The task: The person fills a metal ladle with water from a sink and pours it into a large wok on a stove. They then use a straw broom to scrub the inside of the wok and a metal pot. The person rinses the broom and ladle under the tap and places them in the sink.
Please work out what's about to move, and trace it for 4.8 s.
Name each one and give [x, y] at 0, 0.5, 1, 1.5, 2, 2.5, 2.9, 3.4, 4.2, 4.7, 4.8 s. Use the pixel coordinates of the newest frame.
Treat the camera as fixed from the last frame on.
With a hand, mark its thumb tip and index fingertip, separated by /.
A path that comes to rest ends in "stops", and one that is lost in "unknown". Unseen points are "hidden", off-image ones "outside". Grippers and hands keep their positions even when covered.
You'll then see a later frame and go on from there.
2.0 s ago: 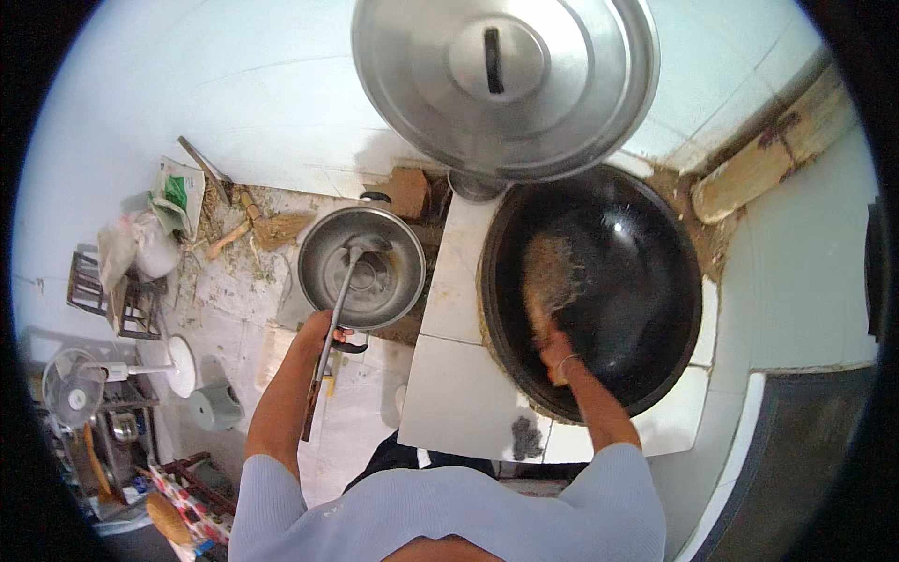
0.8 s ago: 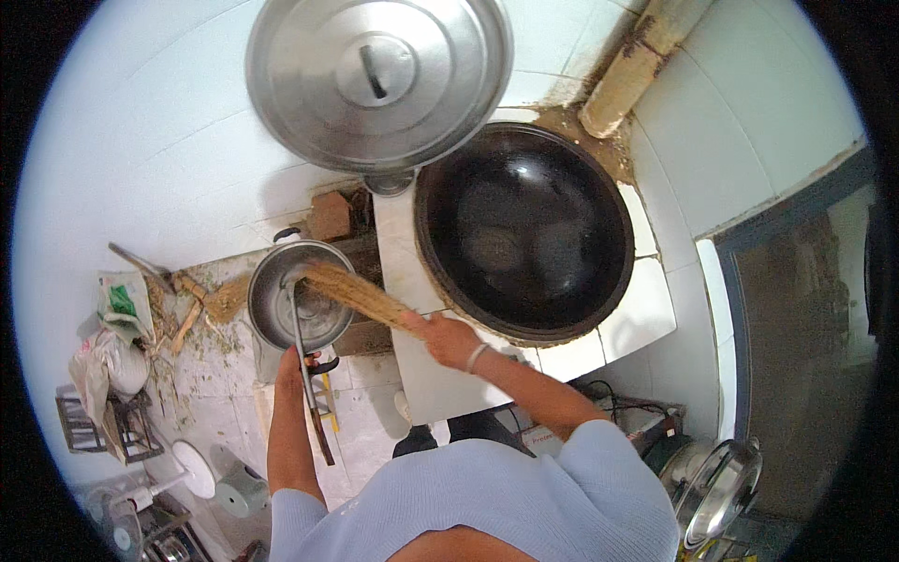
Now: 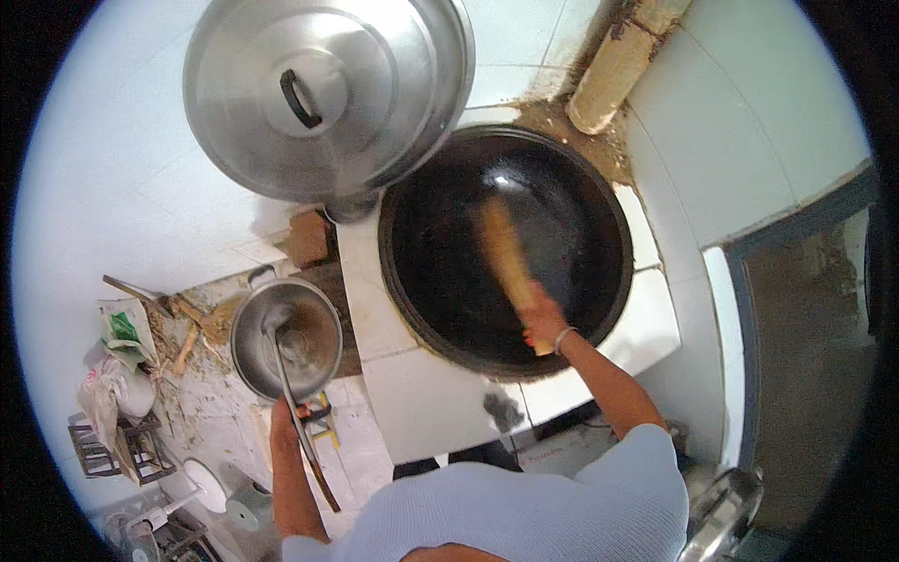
straw hand broom: [513, 274] [449, 272] [470, 289] [314, 359] [354, 330] [524, 268] [344, 346] [490, 268] [612, 267] [578, 236] [543, 261]
left hand: [294, 392]/[299, 389] [291, 402]/[299, 402] [292, 386]/[301, 387] [279, 372]/[290, 372] [282, 379]/[289, 378] [286, 386]/[295, 385] [283, 385]/[293, 385] [289, 385]/[296, 386] [289, 392]/[297, 394] [283, 395]/[294, 396] [282, 397]/[294, 400]
right hand: [521, 310]/[527, 285] [498, 299]/[485, 272] [487, 330]/[485, 311] [370, 412]/[355, 371] [414, 378]/[402, 347] [529, 309]/[530, 306] [393, 399]/[387, 359] [520, 327]/[528, 298] [601, 276]/[600, 269] [569, 278]/[576, 267] [562, 291]/[563, 284]

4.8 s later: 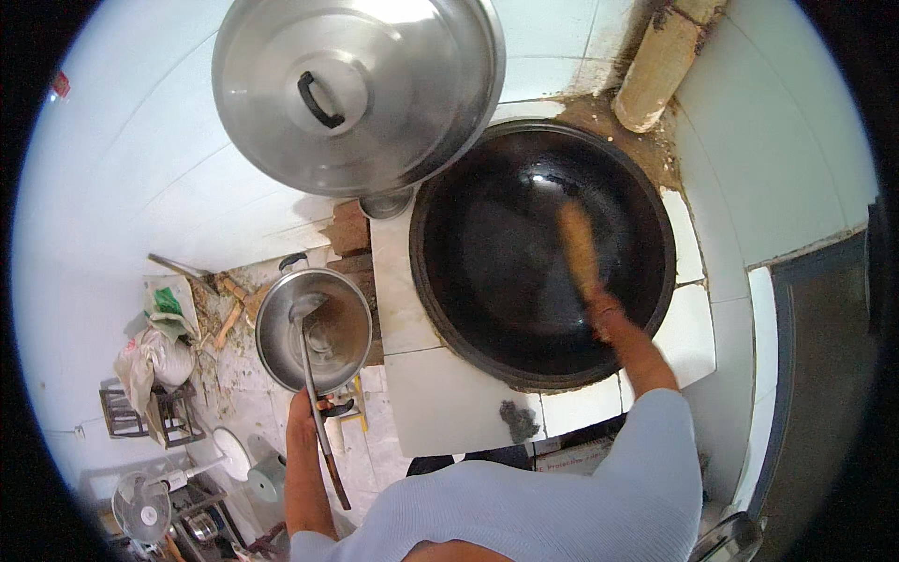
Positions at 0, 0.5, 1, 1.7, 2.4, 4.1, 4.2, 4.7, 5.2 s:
steel pot with black handles: [315, 332] [308, 331] [333, 386] outside outside hidden hidden outside outside
long metal ladle: [312, 393] [305, 391] [299, 423] outside outside hidden hidden outside outside
straw hand broom: [583, 263] [349, 354] [353, 485] outside hidden hidden hidden hidden outside
left hand: [309, 381]/[319, 384] [300, 376]/[310, 378] [305, 414]/[312, 422] outside outside unknown
right hand: [600, 296]/[602, 288] [389, 418]/[395, 377] [388, 534]/[398, 517] outside unknown

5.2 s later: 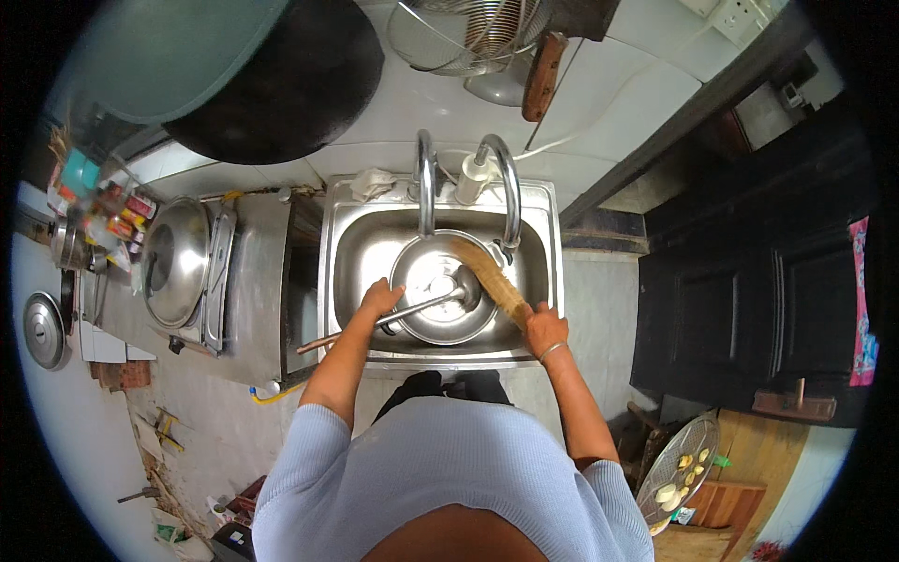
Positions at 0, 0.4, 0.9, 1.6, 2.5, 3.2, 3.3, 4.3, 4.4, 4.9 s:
straw hand broom: [504, 295] [504, 289] [504, 289] [504, 289] [504, 289] [509, 288] [508, 294] [489, 272] [488, 291] [509, 318]
left hand: [404, 287]/[388, 288] [420, 276]/[430, 277] [451, 259]/[459, 259] [469, 237]/[485, 241] [497, 249]/[515, 254] [367, 336]/[357, 330] [361, 332]/[351, 327] [380, 352]/[379, 347] [389, 350]/[389, 343] [365, 352]/[362, 340]
right hand: [530, 323]/[528, 303] [513, 207]/[515, 179] [488, 213]/[497, 193] [450, 250]/[463, 252] [484, 255]/[482, 250] [525, 313]/[519, 283] [528, 316]/[521, 288] [505, 300]/[503, 281] [507, 317]/[501, 300] [518, 330]/[522, 317]

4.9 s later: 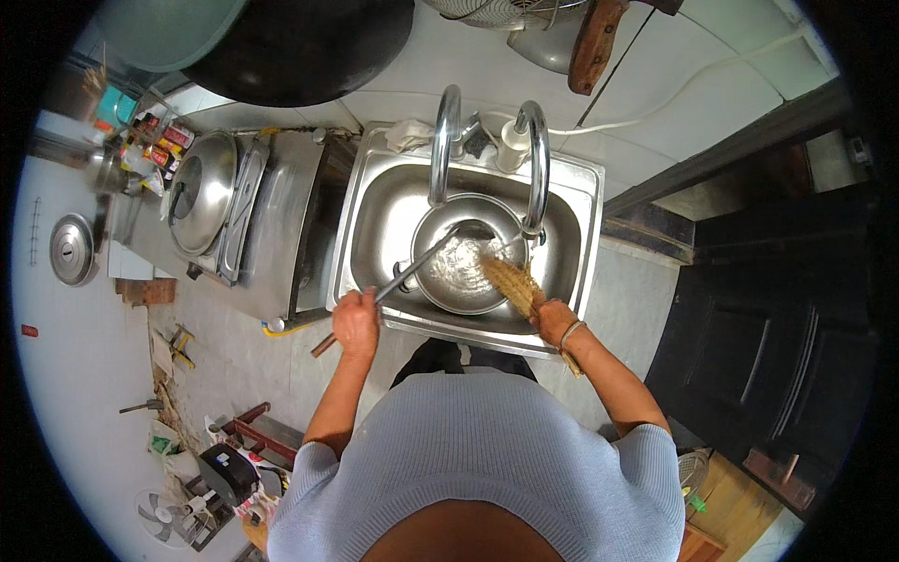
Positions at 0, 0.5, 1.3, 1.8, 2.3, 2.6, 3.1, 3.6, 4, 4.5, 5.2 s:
steel pot with black handles: [469, 254] [469, 254] [469, 254] [469, 254] [469, 254] [469, 254] [463, 247] [456, 246] [444, 218] [422, 213] [481, 257]
long metal ladle: [400, 280] [355, 283] [358, 287] [359, 285] [368, 284] [380, 280] [416, 257] [404, 238] [396, 246] [370, 255] [429, 246]
straw hand broom: [528, 301] [508, 305] [511, 272] [508, 272] [516, 261] [515, 294] [524, 302] [538, 307] [552, 301] [562, 300] [591, 315]
left hand: [372, 306]/[371, 294] [347, 331]/[335, 334] [353, 332]/[340, 339] [350, 333]/[338, 339] [352, 329]/[340, 328] [360, 312]/[348, 307] [411, 264]/[398, 242] [398, 244]/[394, 238] [381, 232]/[382, 226] [337, 249]/[341, 235] [425, 262]/[414, 257]
right hand: [535, 315]/[542, 302] [513, 309]/[522, 304] [529, 289]/[532, 285] [519, 291]/[520, 283] [526, 289]/[530, 283] [523, 319]/[530, 292] [529, 338]/[543, 304] [539, 340]/[550, 309] [550, 339]/[557, 307] [562, 343]/[572, 310] [582, 359]/[603, 326]

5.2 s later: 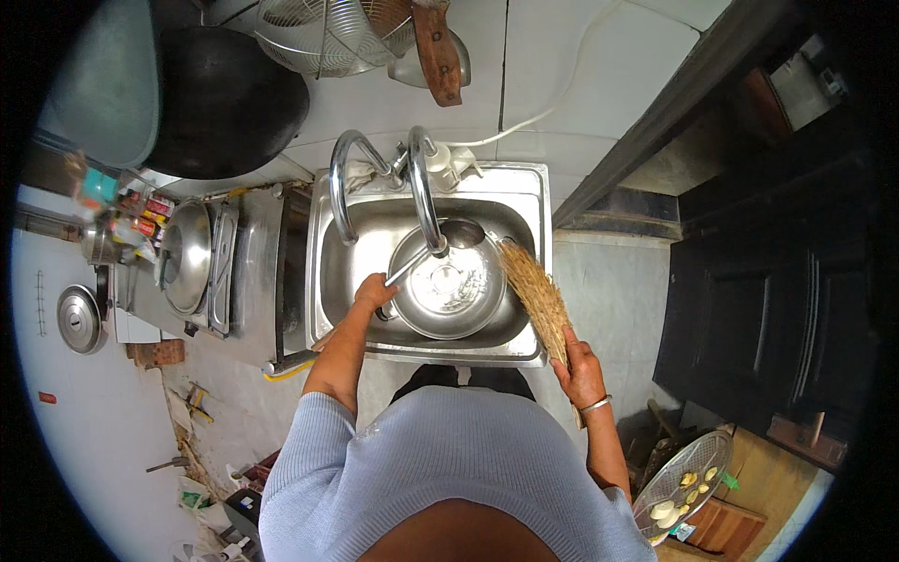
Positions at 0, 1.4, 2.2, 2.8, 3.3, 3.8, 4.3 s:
long metal ladle: [398, 275] [381, 294] stops
straw hand broom: [548, 318] [506, 297] [511, 299] [505, 294] [499, 308] stops
left hand: [397, 291]/[387, 287] [392, 467]/[390, 467] [402, 469]/[403, 472] [393, 468]/[393, 473] [400, 476]/[399, 482] [387, 472]/[387, 476] [378, 465]/[378, 468]
right hand: [555, 363]/[569, 326] [528, 326]/[520, 289] [518, 327]/[514, 295] [521, 324]/[513, 291] [516, 338]/[508, 308] [511, 346]/[507, 314] [509, 348]/[506, 312]

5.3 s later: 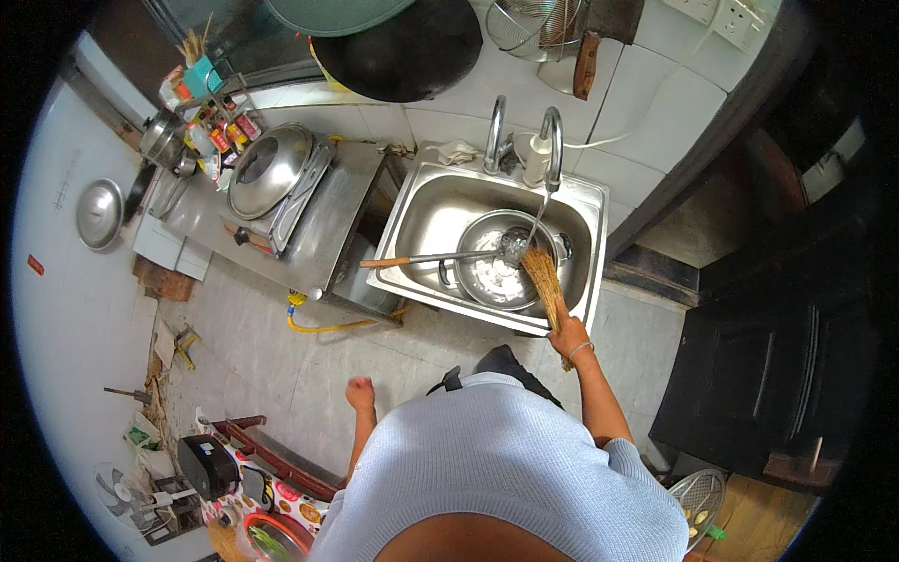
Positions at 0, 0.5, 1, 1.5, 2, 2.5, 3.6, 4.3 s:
long metal ladle: [445, 257] [440, 260] [449, 276] [438, 281] [442, 288] [466, 289] [589, 223] [479, 257]
straw hand broom: [551, 298] [544, 304] [549, 291] [535, 284] [549, 290] stops
left hand: [364, 380]/[362, 382] [393, 265]/[394, 258] [423, 294]/[412, 297] [389, 330]/[377, 328] [391, 336]/[381, 331] [402, 330]/[398, 352] [531, 214]/[525, 231] [438, 278]/[421, 269]
right hand: [552, 333]/[560, 298] [564, 337]/[564, 309] [561, 310]/[566, 286] [527, 279]/[531, 259] [536, 287]/[543, 268] [541, 216]/[526, 218] [535, 217]/[534, 220] [486, 251]/[477, 259]

